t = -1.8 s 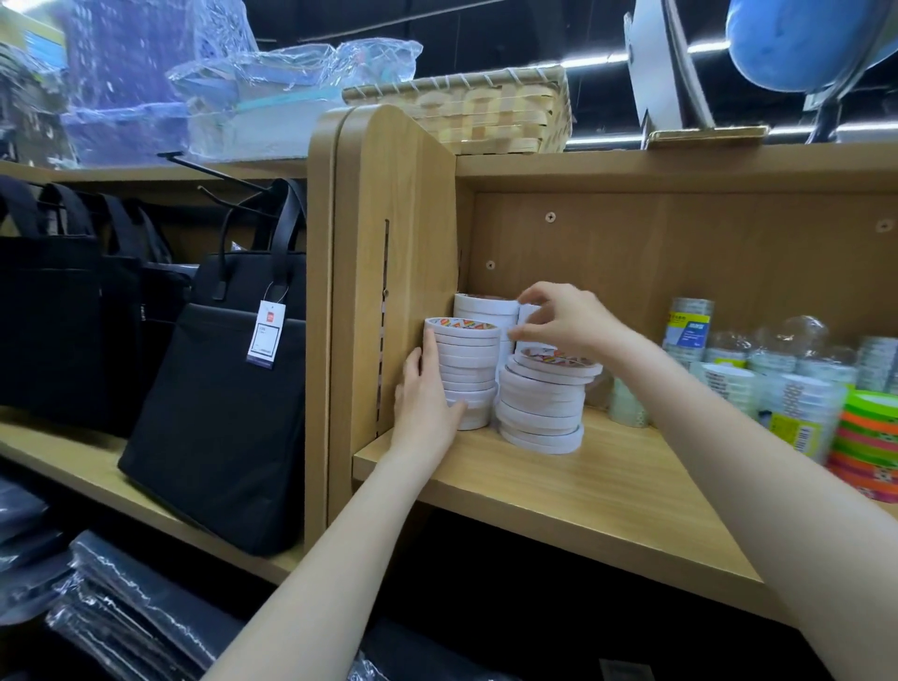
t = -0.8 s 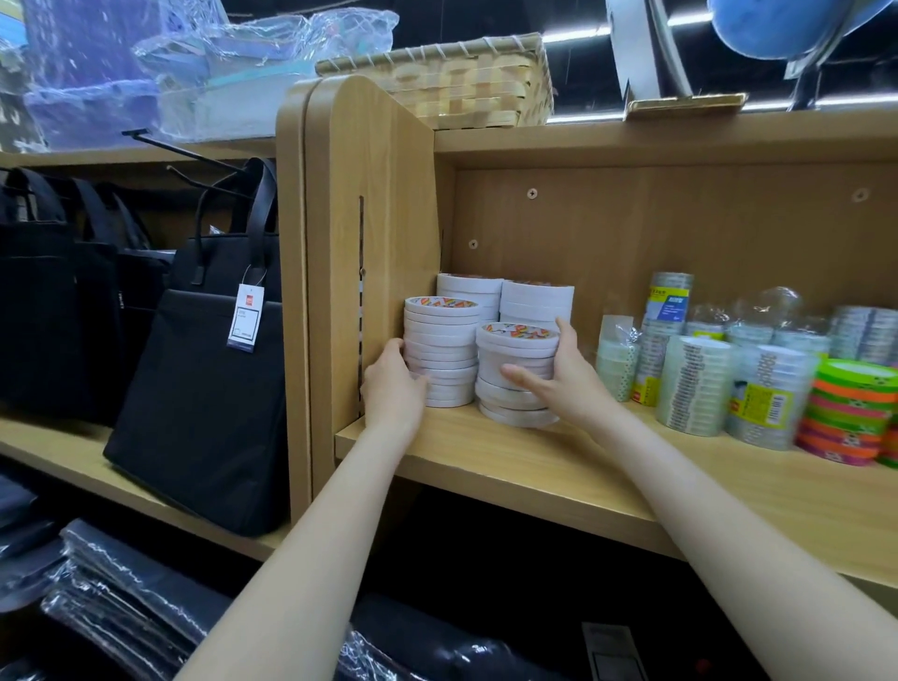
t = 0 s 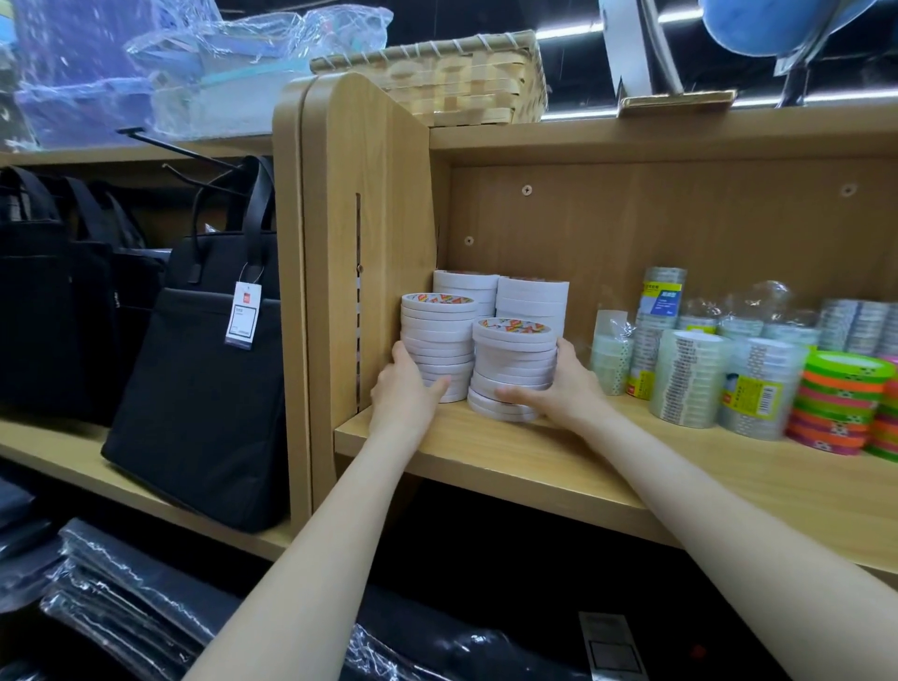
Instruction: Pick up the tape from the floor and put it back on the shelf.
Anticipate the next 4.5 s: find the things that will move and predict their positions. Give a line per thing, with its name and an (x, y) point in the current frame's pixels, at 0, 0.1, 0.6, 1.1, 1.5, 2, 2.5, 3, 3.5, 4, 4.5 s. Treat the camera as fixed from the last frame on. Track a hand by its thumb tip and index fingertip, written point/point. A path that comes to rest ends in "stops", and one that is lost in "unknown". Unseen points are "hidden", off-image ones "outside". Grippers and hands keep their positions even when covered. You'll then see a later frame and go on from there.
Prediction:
left hand: (445, 374)/(399, 339) (444, 375)/(400, 340) (443, 392)/(400, 342) (475, 394)/(466, 369) (501, 410)/(475, 381) (478, 383)/(469, 379) (441, 363)/(429, 319) (444, 370)/(401, 316) (460, 365)/(395, 318) (449, 380)/(424, 348) (474, 406)/(484, 392)
right hand: (493, 387)/(541, 335) (497, 387)/(543, 334) (500, 404)/(549, 353) (514, 388)/(555, 341) (512, 386)/(544, 347) (519, 400)/(551, 349) (501, 346)/(529, 302) (509, 339)/(544, 311) (517, 346)/(532, 328) (519, 385)/(547, 338) (522, 395)/(544, 358)

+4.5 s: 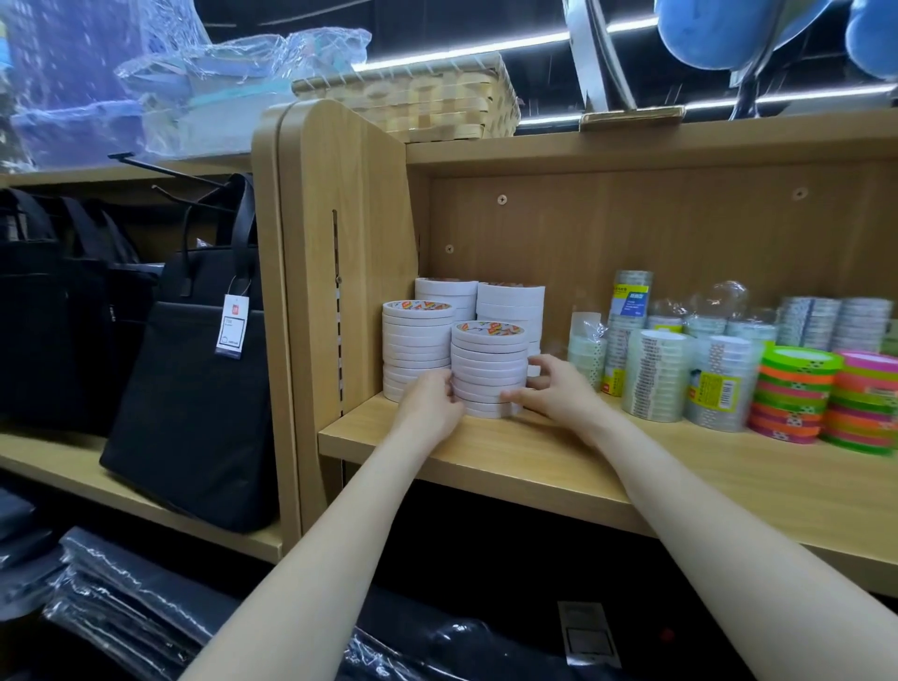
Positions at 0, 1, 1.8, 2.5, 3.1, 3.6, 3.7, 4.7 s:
white tape roll with patterned core: (511, 288) (511, 288) (468, 270) (491, 325) stops
left hand: (453, 407)/(463, 393) (406, 371)/(407, 349) (413, 373)/(381, 316) (417, 382)/(383, 313) (394, 384)/(365, 344) (389, 380)/(390, 365) (389, 382)/(392, 369) (396, 392)/(403, 394)
right hand: (497, 395)/(519, 360) (488, 365)/(521, 332) (482, 276)/(478, 273) (490, 337)/(524, 298) (484, 406)/(514, 365) (483, 385)/(498, 372) (482, 384)/(504, 370) (475, 397)/(507, 366)

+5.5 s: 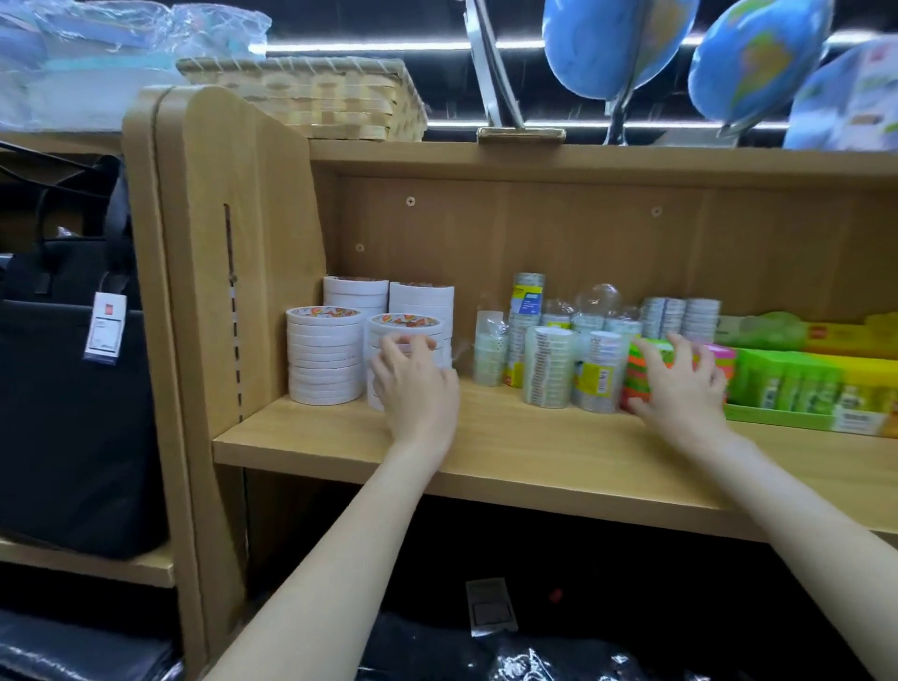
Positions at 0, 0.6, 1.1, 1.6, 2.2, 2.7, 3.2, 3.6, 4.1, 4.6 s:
small clear tape pack with blue and yellow label: (528, 296) (528, 296) (528, 296) (532, 274) (525, 278) (467, 341) (462, 355) (464, 352) stops
left hand: (430, 366)/(426, 344) (541, 414)/(532, 375) (504, 365)/(497, 324) (494, 374)/(488, 334) (502, 373)/(497, 327) (481, 397)/(464, 385) (487, 397)/(469, 355) (487, 388)/(463, 349) (496, 393)/(480, 351) (596, 382)/(599, 326)
right hand: (633, 401)/(640, 346) (646, 405)/(646, 356) (556, 307)/(552, 272) (517, 293)/(537, 255) (522, 277)/(531, 259) (460, 334)/(464, 316) (508, 327)/(496, 328) (506, 339)/(495, 336) (538, 306)/(527, 304) (658, 386)/(660, 344)

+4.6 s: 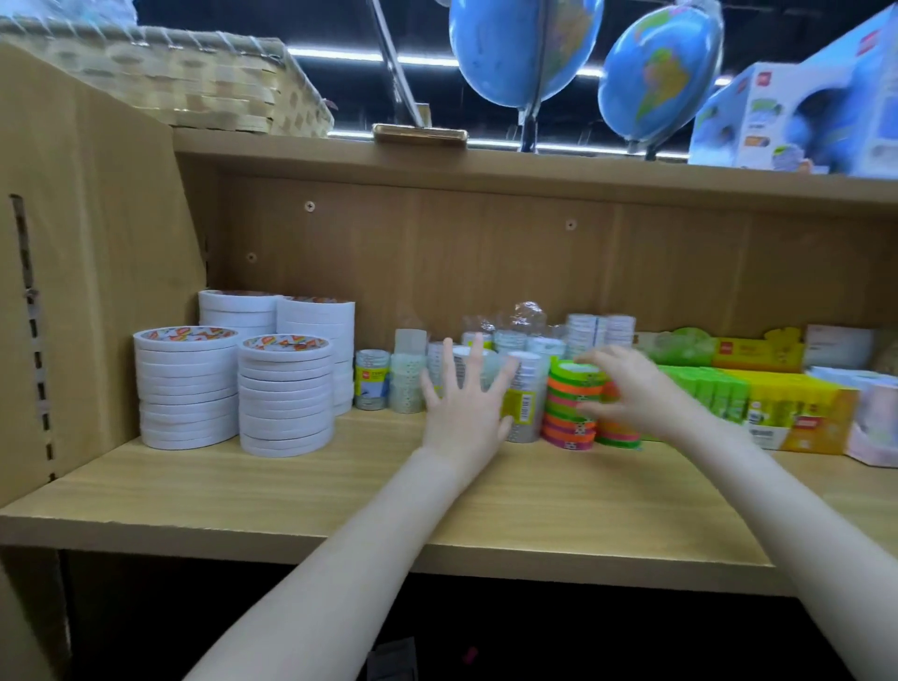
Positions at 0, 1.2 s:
left hand: (509, 408)/(511, 346) (504, 435)/(520, 357)

